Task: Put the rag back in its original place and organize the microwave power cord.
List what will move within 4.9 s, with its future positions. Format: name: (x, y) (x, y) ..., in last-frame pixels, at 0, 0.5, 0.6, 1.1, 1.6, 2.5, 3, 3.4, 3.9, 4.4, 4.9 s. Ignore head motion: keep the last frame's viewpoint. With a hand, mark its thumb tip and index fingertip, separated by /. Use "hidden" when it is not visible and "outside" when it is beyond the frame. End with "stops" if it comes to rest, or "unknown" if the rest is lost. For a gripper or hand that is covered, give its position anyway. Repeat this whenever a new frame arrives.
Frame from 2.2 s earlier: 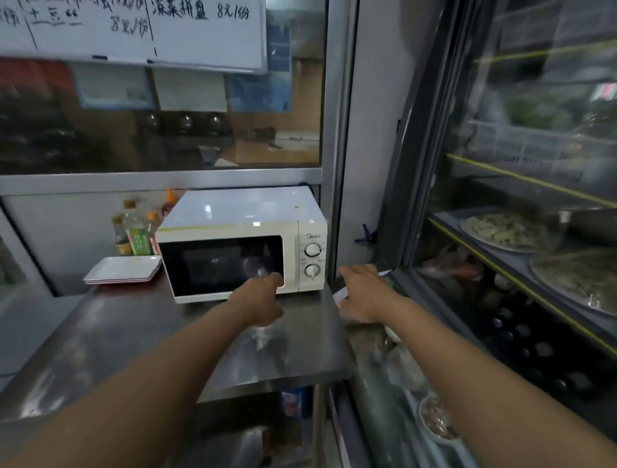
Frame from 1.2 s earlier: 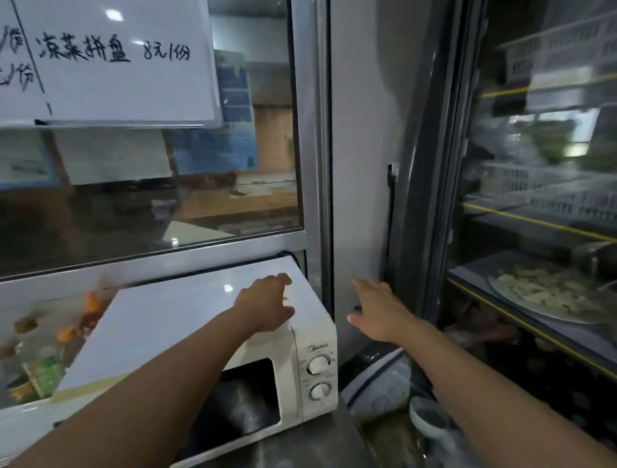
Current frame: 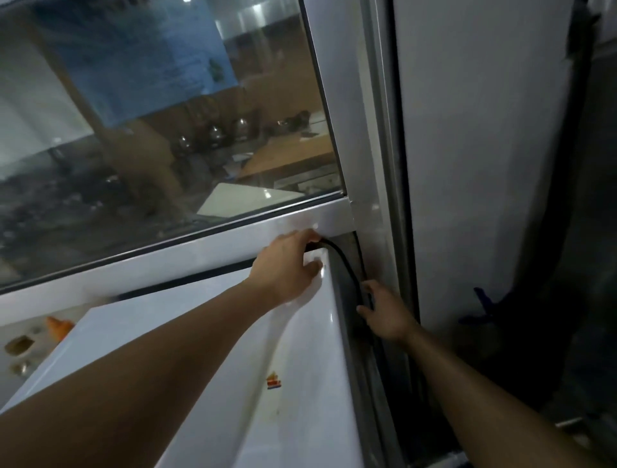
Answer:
black microwave power cord: (347, 265) (360, 266) (374, 260) (398, 218) (405, 226) (416, 141) (548, 98) outside hidden hidden hidden
left hand: (320, 258)/(321, 236) (324, 254)/(326, 233) (330, 252)/(332, 228) (373, 230)/(375, 216) (331, 199)/(332, 204) (324, 125)/(322, 137) (343, 100)/(344, 115) outside/(380, 10) outside (610, 130)/(596, 81) (381, 109)/(368, 109)
right hand: (357, 308)/(362, 286) (384, 297)/(392, 306) (397, 283)/(407, 294) (408, 221)/(406, 225) (430, 268)/(436, 278) (450, 198)/(452, 216) (575, 136)/(587, 169) outside unknown

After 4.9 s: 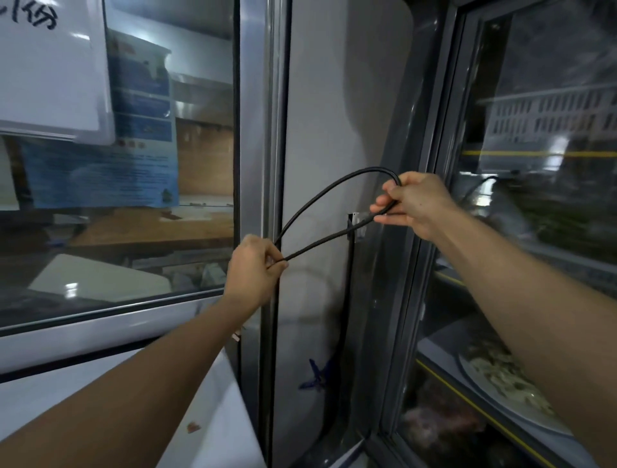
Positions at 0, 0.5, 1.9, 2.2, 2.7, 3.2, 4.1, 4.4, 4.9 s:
black microwave power cord: (371, 170) (371, 188) (321, 286) (263, 284) (255, 294) (246, 307) (239, 301) (233, 316) (232, 323)
left hand: (285, 260)/(281, 261) (281, 253)/(281, 250) (254, 279)/(252, 279) (253, 282)/(254, 282) (235, 293)/(237, 299) (208, 314)/(209, 305) (195, 307)/(199, 296) (195, 316)/(199, 308) (192, 317)/(195, 306)
right hand: (387, 189)/(383, 189) (395, 211)/(386, 205) (255, 299)/(266, 275) (267, 288)/(266, 296) (255, 302)/(258, 298) (251, 312)/(255, 319) (242, 309)/(248, 320) (231, 337)/(233, 339) (246, 346)/(251, 355)

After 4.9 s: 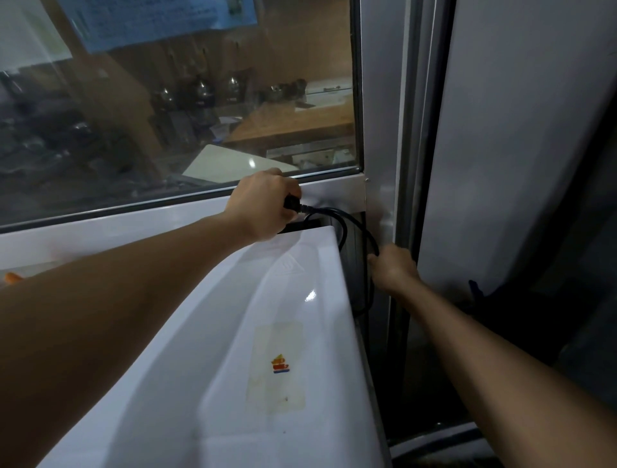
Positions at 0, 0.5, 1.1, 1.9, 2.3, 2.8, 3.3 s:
black microwave power cord: (353, 220) (348, 223) (349, 222) (354, 233) (352, 228) (351, 225) (347, 221)
left hand: (295, 207)/(299, 193) (284, 211)/(292, 197) (284, 211)/(290, 197) (282, 214)/(289, 205) (278, 216)/(286, 207) (276, 224)/(274, 213) (262, 222)/(275, 217)
right hand: (373, 252)/(379, 263) (349, 257)/(351, 272) (361, 238)/(370, 250) (369, 260)/(357, 262) (362, 260)/(363, 246) (355, 253)/(364, 236) (361, 255)/(362, 232)

